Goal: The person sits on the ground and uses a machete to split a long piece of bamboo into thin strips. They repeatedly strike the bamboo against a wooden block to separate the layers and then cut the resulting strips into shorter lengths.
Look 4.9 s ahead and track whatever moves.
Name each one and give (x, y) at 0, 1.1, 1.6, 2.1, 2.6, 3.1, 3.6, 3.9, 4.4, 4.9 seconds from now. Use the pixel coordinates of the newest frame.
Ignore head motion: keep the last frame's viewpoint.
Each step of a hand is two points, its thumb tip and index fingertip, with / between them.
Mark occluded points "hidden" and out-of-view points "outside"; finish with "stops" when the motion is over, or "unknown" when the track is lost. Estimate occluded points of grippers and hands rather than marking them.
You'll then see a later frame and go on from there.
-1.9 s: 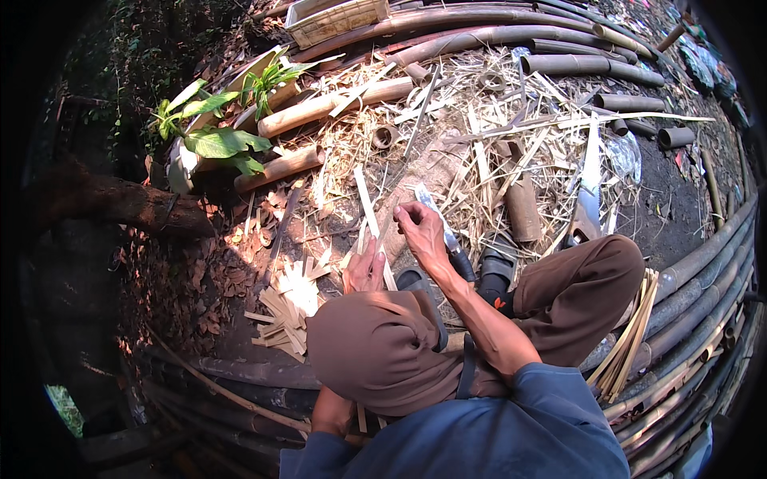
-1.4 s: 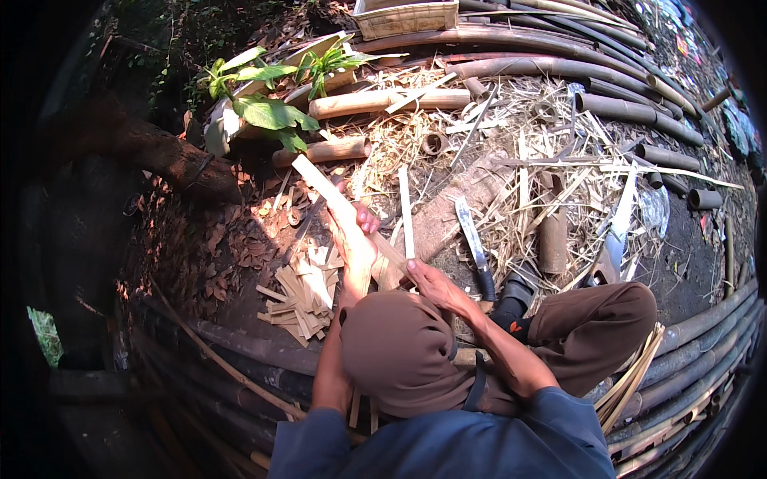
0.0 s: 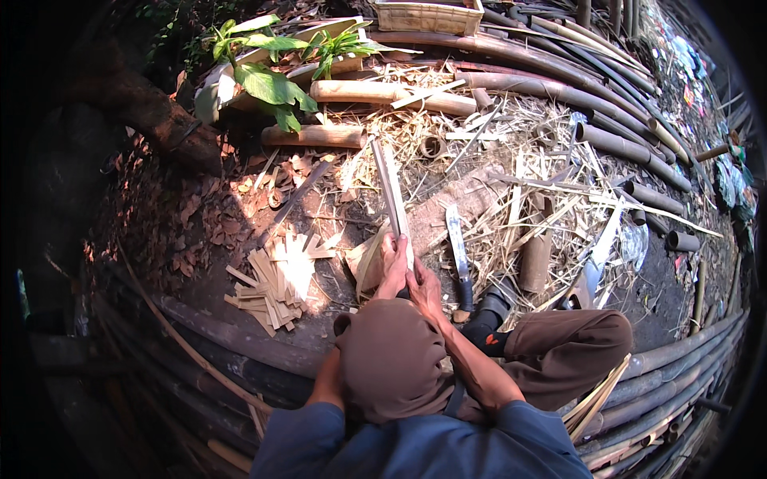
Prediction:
machete with black handle: (459, 255) (459, 255) (459, 253) (458, 251) (458, 250) (455, 245) (454, 262) (455, 261) (450, 258) (442, 237)
pair of thin pale bamboo strips: (393, 204) (228, 348) (268, 450) (272, 438) hidden hidden hidden hidden hidden hidden
flat bamboo slat with brown skin: (471, 141) (471, 141) (471, 141) (471, 141) (471, 141) (471, 141) (471, 141) (472, 131) (391, 154) (379, 193)
left hand: (402, 234)/(403, 238) (232, 345)/(236, 349) (260, 444)/(264, 448) (277, 425)/(276, 429) (230, 395)/(230, 409) (307, 238)/(313, 236) (450, 170)/(448, 163) (453, 163)/(452, 162) (400, 144)/(405, 144) (311, 161)/(334, 170)
right hand: (407, 272)/(415, 255) (478, 259)/(476, 252) (480, 266)/(478, 263) (486, 273)/(485, 272) (462, 277)/(461, 277) (451, 286)/(468, 277) (454, 301)/(466, 296) (452, 301)/(460, 295) (445, 296)/(449, 292) (447, 278)/(450, 272)

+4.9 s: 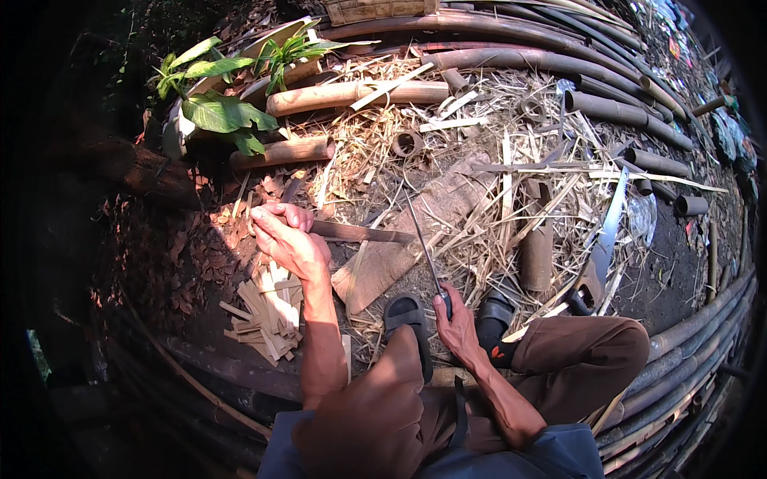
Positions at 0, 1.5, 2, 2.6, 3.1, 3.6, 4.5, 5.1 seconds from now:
machete with black handle: (427, 254) (344, 242) (410, 249) (381, 251) (404, 241) (350, 250) (407, 238) (408, 243)
flat bamboo slat with brown skin: (336, 230) (358, 232) (349, 225) (344, 234) (359, 237) (360, 244) (387, 245) (382, 232)
left hand: (253, 210)/(282, 212) (276, 224)/(297, 236) (270, 213)/(291, 222) (267, 220)/(273, 213) (287, 224)/(293, 216) (293, 232)/(278, 220) (320, 227)/(302, 212) (318, 218)/(300, 206)
right hand: (437, 299)/(441, 290) (378, 294)/(386, 287) (426, 285)/(431, 290) (395, 287)/(400, 287) (416, 275)/(424, 277) (388, 290)/(398, 284) (420, 268)/(428, 270) (420, 271)/(426, 277)

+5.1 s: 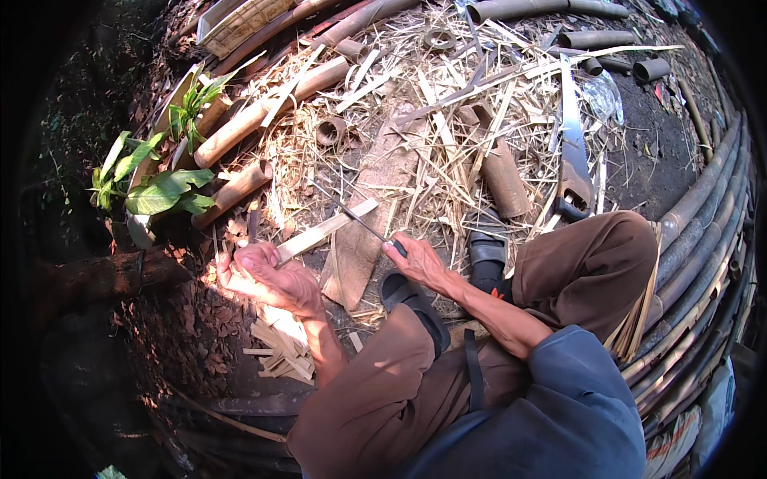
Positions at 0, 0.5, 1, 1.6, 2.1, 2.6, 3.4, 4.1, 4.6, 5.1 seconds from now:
machete with black handle: (364, 224) (372, 215) (352, 223) (406, 209) (343, 209) (321, 208) (375, 125) (364, 129) (380, 124) (381, 185)
flat bamboo slat with brown skin: (309, 237) (299, 240) (296, 247) (301, 237) (302, 247) (319, 278) (329, 295) (316, 289) (305, 278) (301, 231)
left hand: (242, 256)/(229, 251) (235, 261)/(225, 258) (237, 267)/(228, 259) (261, 238)/(247, 234) (307, 246)/(310, 245) (332, 306)/(334, 288) (331, 336)/(332, 318) (333, 334)/(338, 314) (318, 318)/(318, 294) (289, 223)/(283, 210)
right hand: (387, 246)/(398, 248) (394, 245)/(404, 241) (383, 249)/(397, 249) (426, 236)/(436, 240) (396, 232)/(395, 215) (383, 215)/(393, 205) (430, 158)/(437, 158) (410, 167)/(419, 162) (416, 169)/(432, 169) (415, 255)/(411, 219)

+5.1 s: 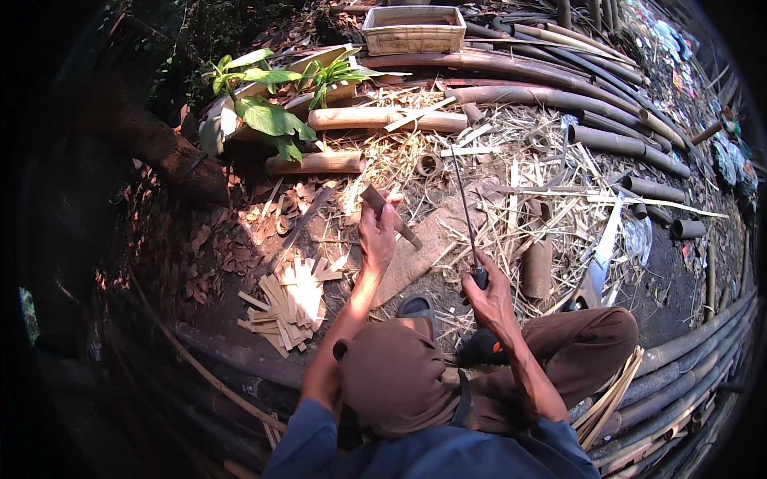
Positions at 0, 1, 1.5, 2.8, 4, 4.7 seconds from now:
machete with black handle: (467, 218) (447, 229) (446, 232) (410, 254) (401, 255) (421, 259)
flat bamboo slat with brown skin: (391, 218) (429, 234) (430, 240) (380, 256) (372, 245) (367, 246)
left hand: (387, 207)/(387, 196) (425, 237)/(442, 240) (423, 239)/(439, 236) (341, 252)/(347, 256) (301, 238)/(311, 254) (296, 241)/(305, 258)
right hand: (466, 277)/(473, 253) (465, 260)/(444, 276) (466, 256)/(448, 278) (418, 284)/(417, 295) (414, 277)/(413, 287) (429, 276)/(427, 288)

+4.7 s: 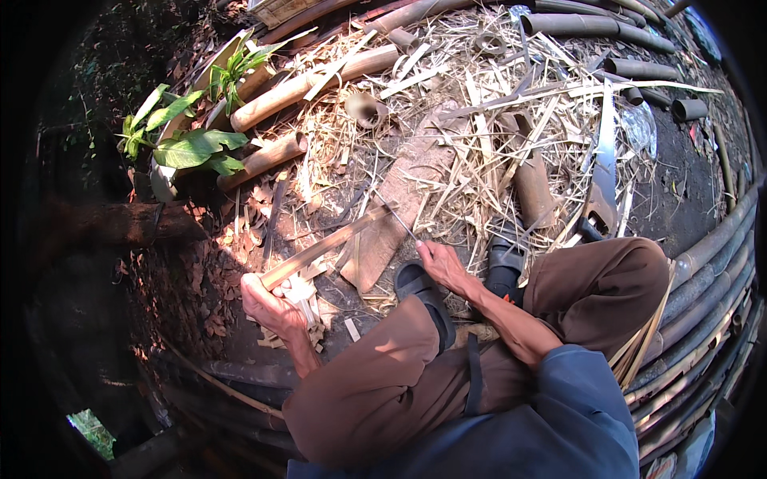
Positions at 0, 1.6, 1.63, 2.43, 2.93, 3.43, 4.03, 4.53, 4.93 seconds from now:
machete with black handle: (401, 223) (436, 182) (437, 182) (395, 187) (393, 195) (386, 182) (369, 175) (339, 183) (372, 182)
flat bamboo slat with brown skin: (324, 245) (347, 199) (347, 200) (406, 199) (405, 199) (408, 198) (399, 196) (361, 215) (373, 179)
left hand: (247, 275)/(265, 287) (342, 173)/(342, 169) (344, 172)/(348, 164) (392, 204)/(418, 204) (392, 204)/(416, 206) (388, 202)/(414, 205) (385, 202)/(410, 195) (322, 230)/(331, 220) (383, 191)/(344, 167)
right hand: (415, 240)/(419, 251) (443, 238)/(447, 198) (445, 236)/(450, 196) (439, 230)/(437, 256) (432, 238)/(424, 253) (424, 253)/(411, 210) (425, 247)/(413, 202) (389, 239)/(393, 195) (393, 224)/(397, 190)

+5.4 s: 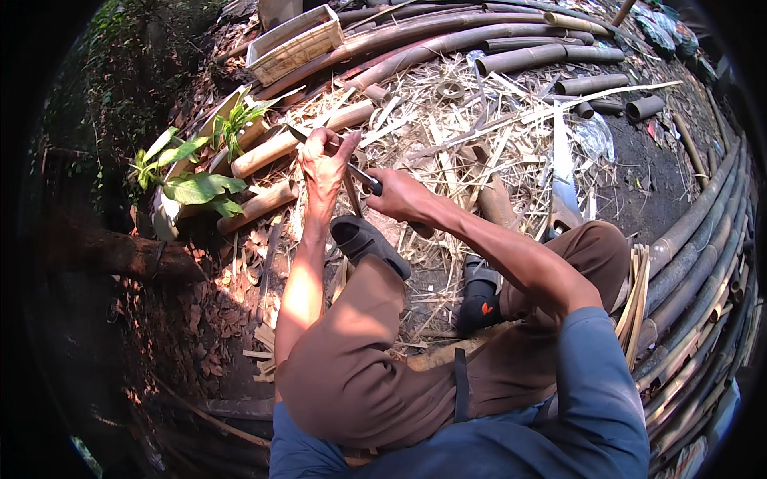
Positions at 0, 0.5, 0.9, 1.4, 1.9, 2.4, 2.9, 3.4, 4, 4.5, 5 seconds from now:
machete with black handle: (352, 169) (382, 163) (392, 159) (377, 135) (376, 135) (378, 201) (375, 209) (383, 182) (382, 243) (374, 248) (373, 255)
flat bamboo slat with brown skin: (350, 189) (374, 182) (381, 177) (379, 153) (380, 153) (383, 159) (384, 163) (386, 165) (376, 169) (360, 203) (317, 220)
left hand: (355, 133)/(337, 145) (377, 106)/(372, 121) (394, 108)/(388, 118) (367, 110)/(363, 121) (350, 120)/(346, 131) (381, 101)/(378, 108) (383, 112)/(379, 122) (363, 134)/(362, 146) (365, 131)/(346, 120) (381, 145)/(372, 162) (275, 204)/(282, 201)
right hand: (371, 199)/(368, 185) (395, 188)/(398, 187) (407, 182)/(407, 180) (385, 160)/(384, 158) (387, 171)/(382, 161) (393, 225)/(393, 222) (390, 232)/(393, 231) (390, 211)/(399, 221) (398, 267)/(397, 265) (404, 263)/(404, 253) (386, 280)/(400, 286)

